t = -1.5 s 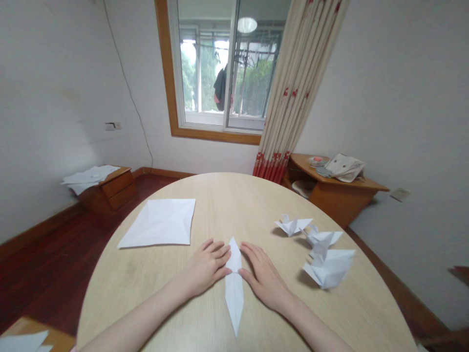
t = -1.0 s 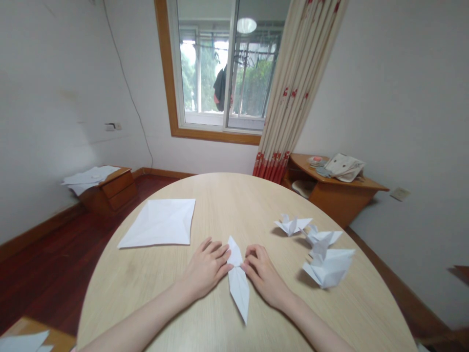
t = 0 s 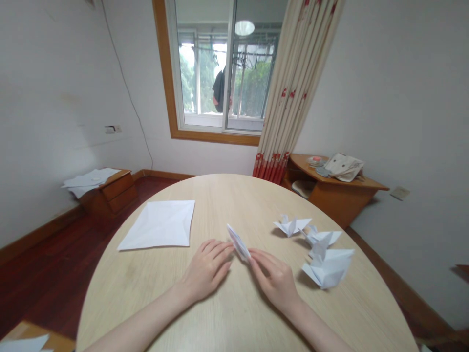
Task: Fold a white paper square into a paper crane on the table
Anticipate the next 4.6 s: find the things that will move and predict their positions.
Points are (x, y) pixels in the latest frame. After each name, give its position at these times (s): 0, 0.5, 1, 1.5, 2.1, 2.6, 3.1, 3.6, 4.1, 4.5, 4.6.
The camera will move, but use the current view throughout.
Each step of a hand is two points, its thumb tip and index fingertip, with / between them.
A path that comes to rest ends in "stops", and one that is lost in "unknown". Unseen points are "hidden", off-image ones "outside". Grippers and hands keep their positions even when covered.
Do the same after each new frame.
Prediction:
white origami paper crane: (240, 245) (237, 254) (240, 274) (240, 282) (237, 279) (236, 262) stops
left hand: (228, 262)/(238, 249) (228, 263)/(238, 252) (228, 264)/(236, 257) (228, 268)/(233, 265) (223, 282)/(234, 271) (231, 277)/(233, 273) (230, 271)/(232, 254) (228, 272)/(235, 259) stops
right hand: (253, 260)/(245, 256) (246, 270)/(236, 266) (246, 273)/(235, 270) (249, 274)/(234, 272) (245, 278)/(240, 277) (242, 274)/(241, 278) (244, 269)/(244, 269) (245, 268)/(236, 254) (240, 271)/(232, 255) stops

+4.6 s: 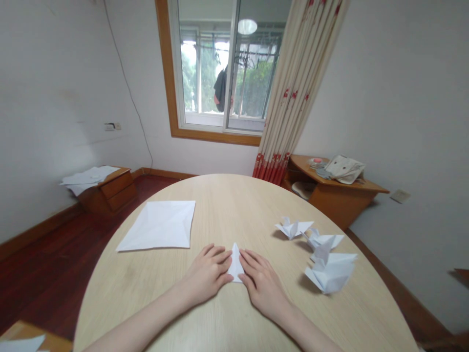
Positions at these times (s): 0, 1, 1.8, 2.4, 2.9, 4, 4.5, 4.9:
left hand: (232, 277)/(237, 264) (237, 272)/(236, 262) (235, 269)/(228, 245) (238, 268)/(237, 268) (238, 265)/(234, 266) (237, 269)/(235, 254) (235, 266)/(233, 257) (237, 268)/(237, 272)
right hand: (242, 274)/(235, 256) (244, 264)/(237, 255) (246, 266)/(241, 247) (248, 267)/(238, 254) (240, 279)/(233, 262) (242, 273)/(238, 263) (242, 277)/(236, 271) (241, 280)/(239, 266)

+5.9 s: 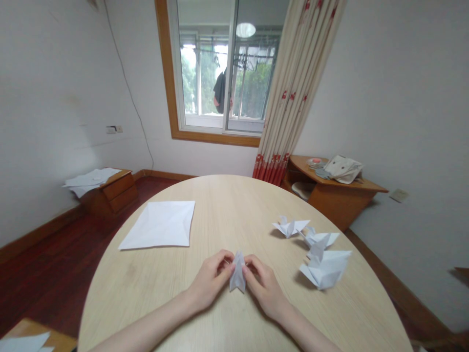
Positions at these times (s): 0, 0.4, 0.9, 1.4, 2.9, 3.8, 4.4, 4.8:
white origami paper crane: (238, 273) (237, 274) (237, 266) (238, 258) (235, 256) (236, 256) (236, 264) (237, 267)
left hand: (237, 264)/(238, 266) (234, 261)/(234, 270) (230, 258)/(224, 261) (225, 249)/(218, 256) (209, 251)/(209, 262) (223, 248)/(217, 272) (223, 257)/(228, 238) (222, 261)/(232, 252)
right hand: (242, 266)/(238, 273) (240, 266)/(237, 276) (243, 263)/(243, 267) (252, 256)/(249, 259) (257, 247)/(260, 235) (250, 256)/(249, 261) (249, 257)/(250, 266) (249, 258)/(249, 266)

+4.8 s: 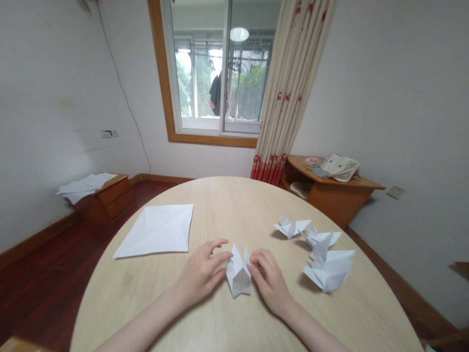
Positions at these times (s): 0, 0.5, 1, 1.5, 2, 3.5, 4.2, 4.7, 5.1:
white origami paper crane: (238, 273) (237, 272) (238, 267) (236, 272) (240, 282) (285, 245) (295, 249) stops
left hand: (223, 267)/(232, 257) (221, 268)/(226, 271) (228, 268)/(228, 264) (227, 264)/(226, 273) (232, 272)/(232, 279) (266, 243)/(255, 236) (285, 248)/(273, 242) (287, 241)/(271, 234) (260, 224)/(255, 218)
right hand: (251, 262)/(251, 271) (252, 265)/(249, 270) (253, 265)/(248, 271) (249, 273)/(247, 279) (259, 273)/(244, 265) (315, 234)/(311, 231) (305, 232)/(303, 225) (311, 235)/(309, 233) (306, 218)/(302, 219)

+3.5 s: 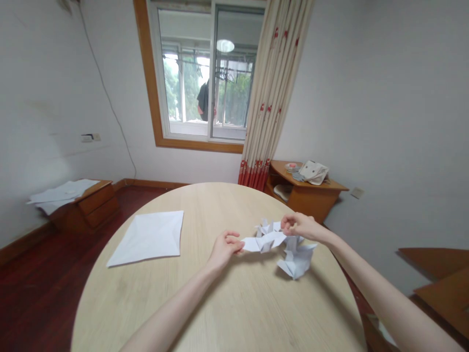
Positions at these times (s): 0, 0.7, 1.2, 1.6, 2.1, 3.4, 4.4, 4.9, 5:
white origami paper crane: (262, 243) (272, 246) stops
large white origami paper crane: (296, 262) (296, 262) (296, 262) (296, 262) (296, 262) (296, 262) (296, 262) (309, 291) (309, 299)
left hand: (248, 242)/(239, 237) (263, 245)/(254, 241) (265, 240)/(253, 234) (242, 227)/(238, 222) (199, 307)/(209, 278) (208, 348)/(214, 309) unknown
right hand: (286, 232)/(283, 230) (280, 231)/(280, 225) (284, 234)/(283, 232) (279, 220)/(276, 221) (261, 312)/(252, 282) (235, 350)/(237, 308) (309, 269)/(314, 263) (316, 273)/(310, 279) (317, 275)/(308, 279)

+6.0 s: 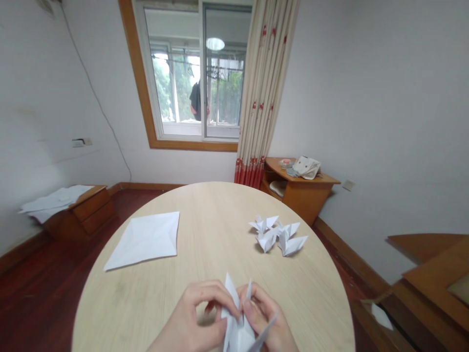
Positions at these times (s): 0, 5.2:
large white origami paper crane: (240, 328) (227, 309)
left hand: (229, 320)/(240, 326) (217, 314)/(226, 326)

